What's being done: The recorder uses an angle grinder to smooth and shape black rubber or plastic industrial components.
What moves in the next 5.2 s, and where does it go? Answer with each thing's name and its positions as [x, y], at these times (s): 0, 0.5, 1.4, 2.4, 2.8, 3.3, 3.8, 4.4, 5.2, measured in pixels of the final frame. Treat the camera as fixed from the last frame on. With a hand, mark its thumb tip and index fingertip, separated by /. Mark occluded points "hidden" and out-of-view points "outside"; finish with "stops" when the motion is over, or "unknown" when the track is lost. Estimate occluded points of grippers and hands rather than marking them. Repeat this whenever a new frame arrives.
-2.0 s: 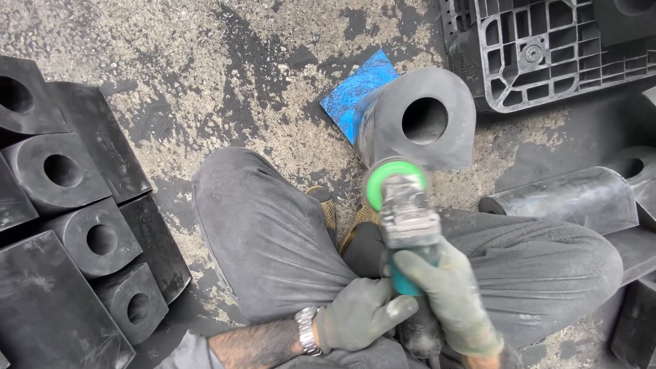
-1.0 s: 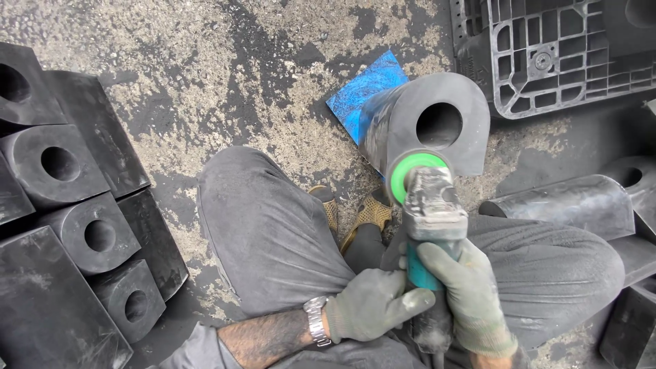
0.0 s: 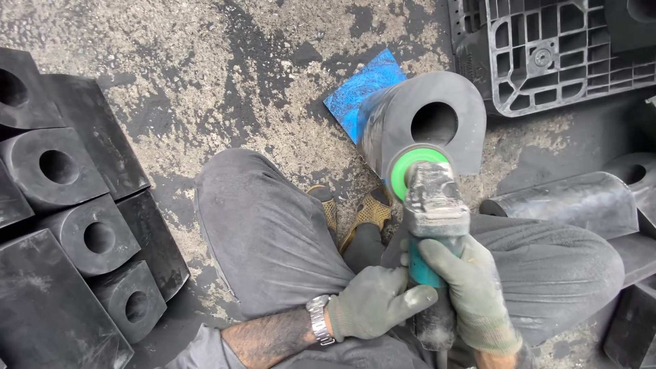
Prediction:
angle grinder with green disc: [435, 239] [437, 236] [427, 225] [470, 231] [468, 218] [480, 215] [471, 220] [465, 251] [421, 261]
left hand: [423, 304]/[434, 297] [424, 300]/[433, 294] [418, 294]/[428, 287] [444, 291]/[463, 285] [443, 279]/[446, 273] [455, 281]/[461, 273] [449, 284]/[448, 277] [438, 313]/[444, 300] [415, 313]/[404, 313]
right hand: [431, 246]/[420, 237] [431, 244]/[420, 235] [421, 230]/[408, 224] [470, 231]/[452, 221] [465, 220]/[448, 211] [477, 220]/[459, 210] [470, 226]/[453, 215] [455, 254]/[441, 243] [419, 266]/[409, 250]

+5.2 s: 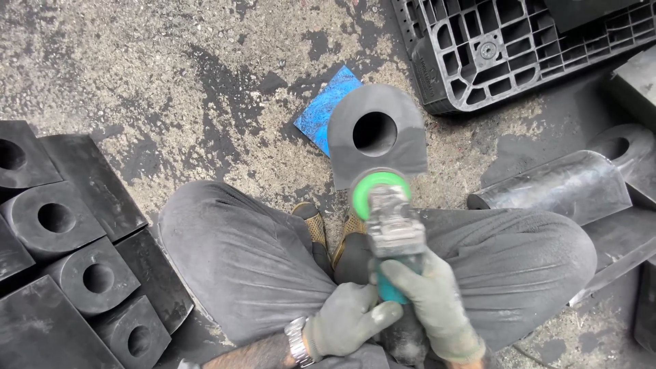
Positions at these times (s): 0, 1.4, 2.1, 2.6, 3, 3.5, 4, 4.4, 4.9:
angle grinder with green disc: [396, 258] [396, 234] [459, 248] [472, 263] [412, 285] [384, 279] [390, 281] [422, 257] [423, 251]
black D-shaped rubber block with hole: [376, 135] [376, 135] [376, 135] [380, 127] [374, 142] [371, 141] [370, 144] stops
left hand: [395, 310]/[388, 312] [389, 290]/[391, 288] [425, 300]/[433, 289] [365, 127]/[325, 91] [362, 128]/[385, 83] [359, 130]/[386, 88] [360, 132]/[384, 91] stops
right hand: [389, 263]/[382, 249] [388, 239]/[381, 229] [463, 249]/[444, 238] [468, 267]/[454, 246] [398, 297]/[396, 283] [371, 286]/[371, 269] [379, 288]/[376, 277] [407, 262]/[399, 254] [406, 258]/[399, 250]

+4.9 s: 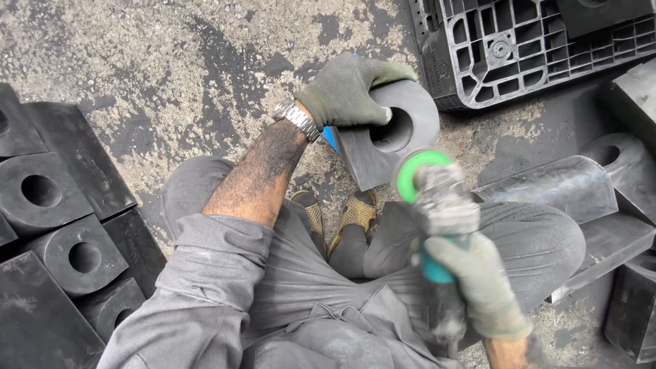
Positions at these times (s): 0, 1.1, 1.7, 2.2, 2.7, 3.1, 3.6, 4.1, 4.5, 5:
angle grinder with green disc: [445, 239] [401, 251] [430, 234] [438, 231] [444, 211] [454, 250] [444, 258] [424, 264] [417, 270] [427, 257]
black D-shaped rubber block with hole: [387, 131] [387, 131] [390, 131] [389, 132] [385, 134] [384, 132] [389, 130] [385, 144] stops
left hand: [385, 113]/[409, 73] [386, 103]/[404, 75] [388, 100]/[406, 73] [388, 100]/[405, 75] [385, 95]/[402, 77] [389, 93]/[399, 78] [375, 122]/[372, 73] [381, 134]/[414, 97] stops
right hand: [428, 245]/[418, 238] [392, 257]/[388, 242] [417, 240]/[410, 232] [426, 236]/[419, 230] [434, 216]/[424, 211] [446, 254]/[433, 248] [431, 266]/[422, 257] [412, 271]/[406, 258] [406, 277]/[400, 265] [416, 265]/[409, 254]

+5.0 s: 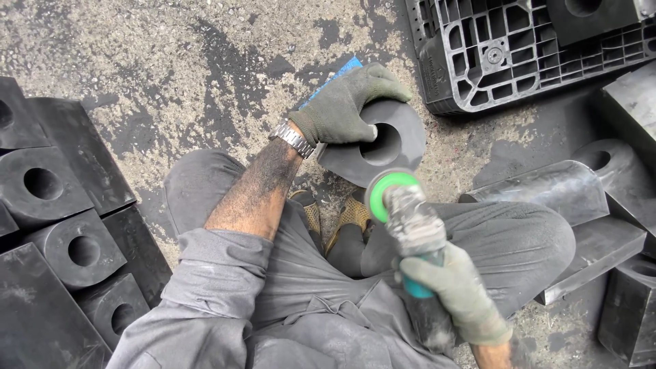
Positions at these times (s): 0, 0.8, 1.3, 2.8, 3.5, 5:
angle grinder with green disc: [419, 255] [434, 213] [441, 202] [412, 273] [424, 216] [435, 248]
left hand: [372, 134]/[405, 98] [374, 133]/[405, 99] [368, 132]/[402, 99] [374, 134]/[402, 90] [383, 104]/[393, 95] [373, 67]/[378, 99]
right hand: [408, 262]/[402, 252] [424, 223]/[417, 221] [431, 209]/[421, 208] [402, 277]/[396, 265] [412, 225]/[406, 218] [424, 252]/[416, 246]

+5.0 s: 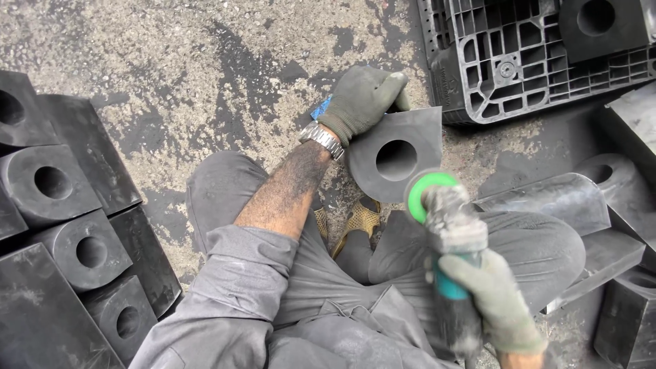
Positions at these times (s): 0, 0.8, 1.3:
angle grinder with green disc: [454, 256] [449, 239] [450, 246]
right hand: [444, 260]/[434, 253] [441, 243]/[429, 237] [439, 249]/[429, 243]

